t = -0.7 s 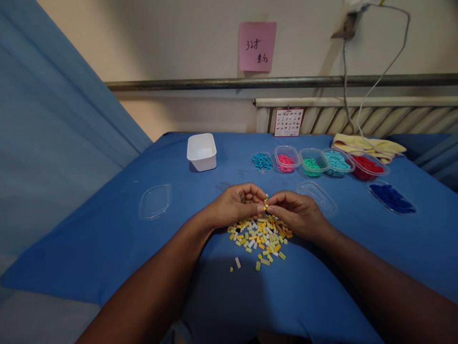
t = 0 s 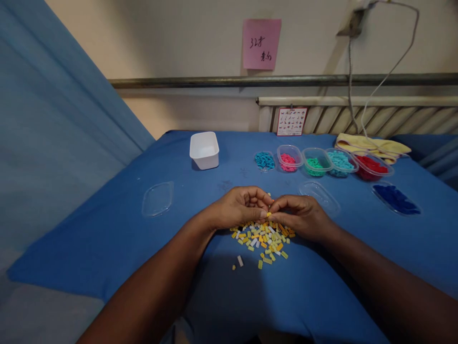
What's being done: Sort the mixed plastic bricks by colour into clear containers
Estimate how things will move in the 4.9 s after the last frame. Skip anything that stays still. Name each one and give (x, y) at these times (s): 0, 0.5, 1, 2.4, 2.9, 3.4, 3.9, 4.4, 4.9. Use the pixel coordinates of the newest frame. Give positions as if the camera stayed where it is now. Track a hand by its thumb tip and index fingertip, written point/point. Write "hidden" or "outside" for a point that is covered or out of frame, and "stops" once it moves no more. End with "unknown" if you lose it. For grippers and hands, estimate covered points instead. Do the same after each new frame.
small yellow brick: (268, 215) (268, 217) (268, 210) hidden (272, 199) hidden hidden hidden (270, 199)
left hand: (272, 217)/(272, 207) (272, 218)/(271, 209) (269, 212)/(268, 202) (278, 200)/(271, 202) (276, 196)/(271, 199) (277, 196)/(270, 200) (278, 199)/(269, 203) (276, 199)/(271, 198) (275, 201)/(269, 197)
right hand: (269, 218)/(270, 218) (269, 219)/(271, 219) (268, 215)/(264, 210) (274, 203)/(269, 202) (273, 201)/(272, 197) (275, 202)/(271, 201) (274, 204)/(268, 201) (274, 203)/(267, 198) (271, 202)/(272, 200)

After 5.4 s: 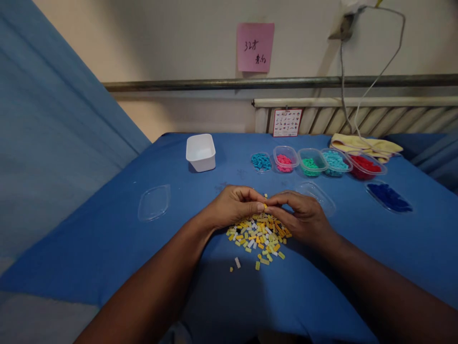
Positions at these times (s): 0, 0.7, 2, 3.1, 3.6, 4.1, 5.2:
small yellow brick: (266, 206) hidden hidden (246, 177) (262, 186) (264, 189) hidden
left hand: (270, 208)/(265, 205) (241, 178)/(234, 178) (233, 173)/(232, 174) (247, 180)/(244, 176) (262, 190)/(259, 185) (264, 193)/(262, 189) (250, 207)/(253, 209)
right hand: (268, 209)/(265, 207) (285, 195)/(279, 193) (267, 235)/(254, 235) (258, 208)/(254, 208) (267, 191)/(262, 190) (266, 192)/(263, 192) (279, 205)/(277, 208)

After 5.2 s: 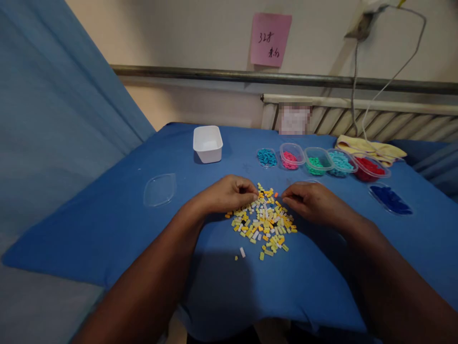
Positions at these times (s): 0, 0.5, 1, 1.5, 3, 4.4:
left hand: (257, 199)/(259, 201) (232, 166)/(234, 166) (233, 167)/(235, 167) (233, 168)/(235, 168) (234, 170)/(236, 169) (236, 172)/(239, 171)
right hand: (284, 200)/(281, 203) (278, 202)/(279, 208) (309, 187)/(308, 190) (273, 192)/(263, 188) (318, 184)/(310, 181) (266, 197)/(262, 201)

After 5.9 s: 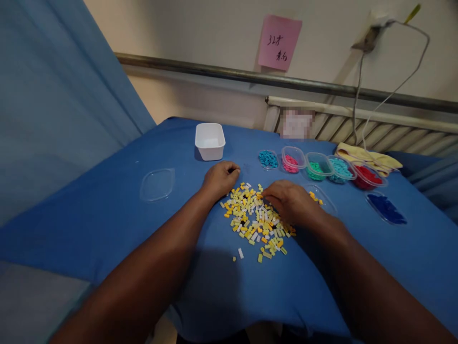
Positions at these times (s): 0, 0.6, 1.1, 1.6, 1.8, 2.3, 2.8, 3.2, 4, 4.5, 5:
left hand: (238, 171)/(240, 171) (239, 172)/(241, 172) (239, 172)/(241, 172) (249, 190)/(260, 187) (249, 195)/(261, 190) (253, 193)/(258, 193) (262, 189)/(266, 190) (269, 191)/(272, 191) (275, 191)/(278, 192) (275, 176)/(268, 178) (276, 186)/(270, 181)
right hand: (267, 197)/(263, 199) (257, 201)/(255, 198) (266, 195)/(260, 196) (303, 186)/(297, 183) (312, 193)/(309, 190) (281, 195)/(277, 195) (266, 192)/(267, 191) (269, 188)/(273, 187) stops

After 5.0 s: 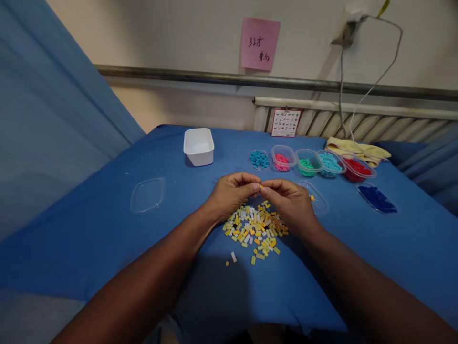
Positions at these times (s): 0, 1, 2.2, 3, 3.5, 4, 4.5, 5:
left hand: (263, 188)/(259, 183) (241, 185)/(241, 184) (259, 185)/(257, 187) (231, 193)/(235, 194) (230, 193)/(235, 195) (254, 183)/(250, 185) (251, 184)/(250, 183) (253, 190)/(252, 190)
right hand: (259, 188)/(260, 187) (272, 183)/(273, 180) (273, 193)/(268, 189) (285, 193)/(283, 194) (274, 199)/(270, 199) (264, 205)/(255, 208) (266, 210)/(262, 217) (270, 210)/(260, 210)

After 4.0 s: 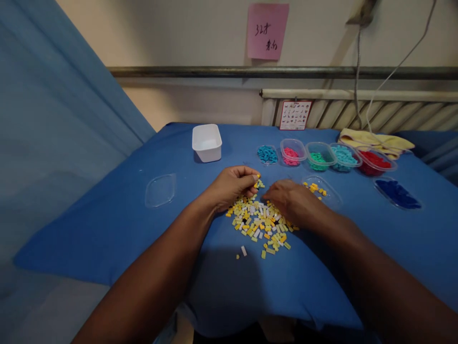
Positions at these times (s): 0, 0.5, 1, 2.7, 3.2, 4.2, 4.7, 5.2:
small orange-yellow brick: (258, 176) (257, 176) (260, 182) (265, 191) (268, 191) stops
left hand: (263, 177)/(259, 179) (260, 178)/(258, 177) (262, 184)/(260, 184) (271, 195)/(264, 192) (272, 196)/(267, 190) (271, 188)/(268, 187) stops
right hand: (273, 200)/(263, 202) (275, 204)/(270, 211) (279, 204)/(268, 204) unknown

